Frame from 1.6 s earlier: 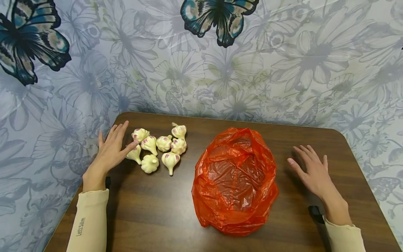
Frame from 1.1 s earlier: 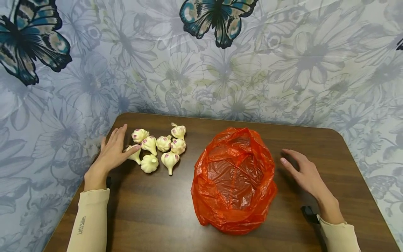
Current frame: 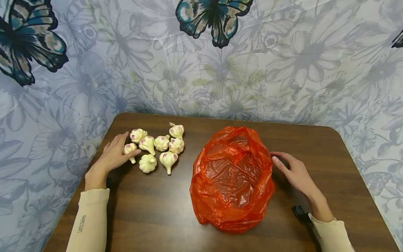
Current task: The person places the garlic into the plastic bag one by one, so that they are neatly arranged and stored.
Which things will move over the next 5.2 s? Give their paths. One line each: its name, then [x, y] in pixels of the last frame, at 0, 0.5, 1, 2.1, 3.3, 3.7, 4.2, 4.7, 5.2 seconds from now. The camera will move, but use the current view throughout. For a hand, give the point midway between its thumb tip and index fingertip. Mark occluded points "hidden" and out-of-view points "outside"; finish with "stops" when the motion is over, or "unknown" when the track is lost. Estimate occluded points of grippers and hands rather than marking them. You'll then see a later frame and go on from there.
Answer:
garlic bulb: [130, 150] [129, 151] [130, 150] [126, 150] [145, 136] [167, 134] [201, 132] [226, 139] [231, 148]
left hand: [132, 142] [132, 146] [133, 146] [130, 147] [148, 134] [172, 132] [207, 131] [235, 137] [238, 148]
right hand: [272, 158] [269, 163] [268, 165] [269, 170] stops

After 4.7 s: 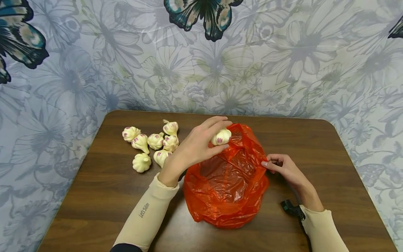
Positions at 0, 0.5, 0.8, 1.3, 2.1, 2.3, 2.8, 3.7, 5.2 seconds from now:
garlic bulb: [221, 137] [226, 146] [227, 158] [228, 164] [225, 168] [225, 168] [221, 165] stops
left hand: [230, 135] [234, 146] [234, 160] [233, 167] [228, 169] [228, 169] [233, 166] [231, 154] [170, 132]

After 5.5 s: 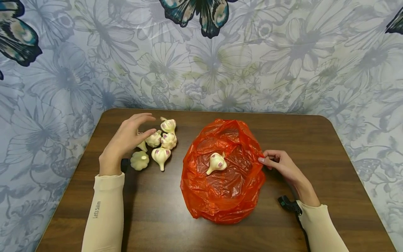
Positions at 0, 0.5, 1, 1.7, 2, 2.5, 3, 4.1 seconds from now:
garlic bulb: [128, 129] [128, 129] [127, 131] [127, 134] [126, 133] [124, 134] [123, 132] [134, 121]
left hand: [154, 125] [138, 124] [133, 126] [124, 124] [125, 128] [126, 132] [123, 129] [135, 118]

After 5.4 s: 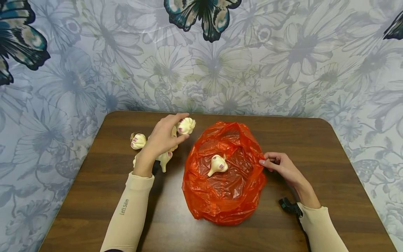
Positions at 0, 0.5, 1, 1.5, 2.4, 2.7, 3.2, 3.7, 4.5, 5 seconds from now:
garlic bulb: [186, 127] [210, 139] [223, 153] [232, 169] [233, 179] [232, 184] [231, 186] [230, 182] stops
left hand: [188, 125] [213, 139] [226, 153] [235, 170] [235, 181] [235, 185] [235, 187] [237, 184] [222, 160] [214, 154]

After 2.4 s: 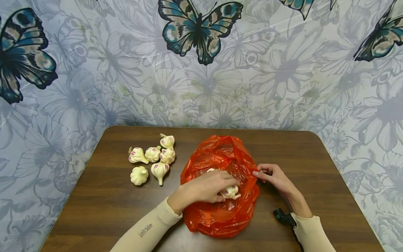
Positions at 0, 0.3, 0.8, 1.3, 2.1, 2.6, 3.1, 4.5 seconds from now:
left hand: [233, 193] [233, 198] [233, 199] [235, 196] [220, 173] [212, 167] [182, 154] [140, 154]

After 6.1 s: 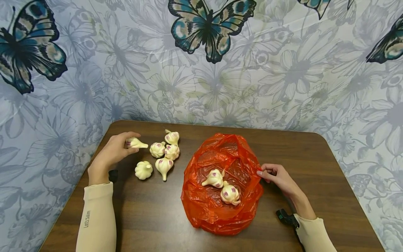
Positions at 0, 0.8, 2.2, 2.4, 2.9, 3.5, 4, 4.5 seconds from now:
garlic bulb: [135, 143] [138, 138] [174, 139] [182, 139] [208, 144] [218, 153] [218, 159] [216, 163]
left hand: [138, 143] [140, 138] [178, 140] [186, 139] [212, 144] [223, 154] [223, 160] [221, 164]

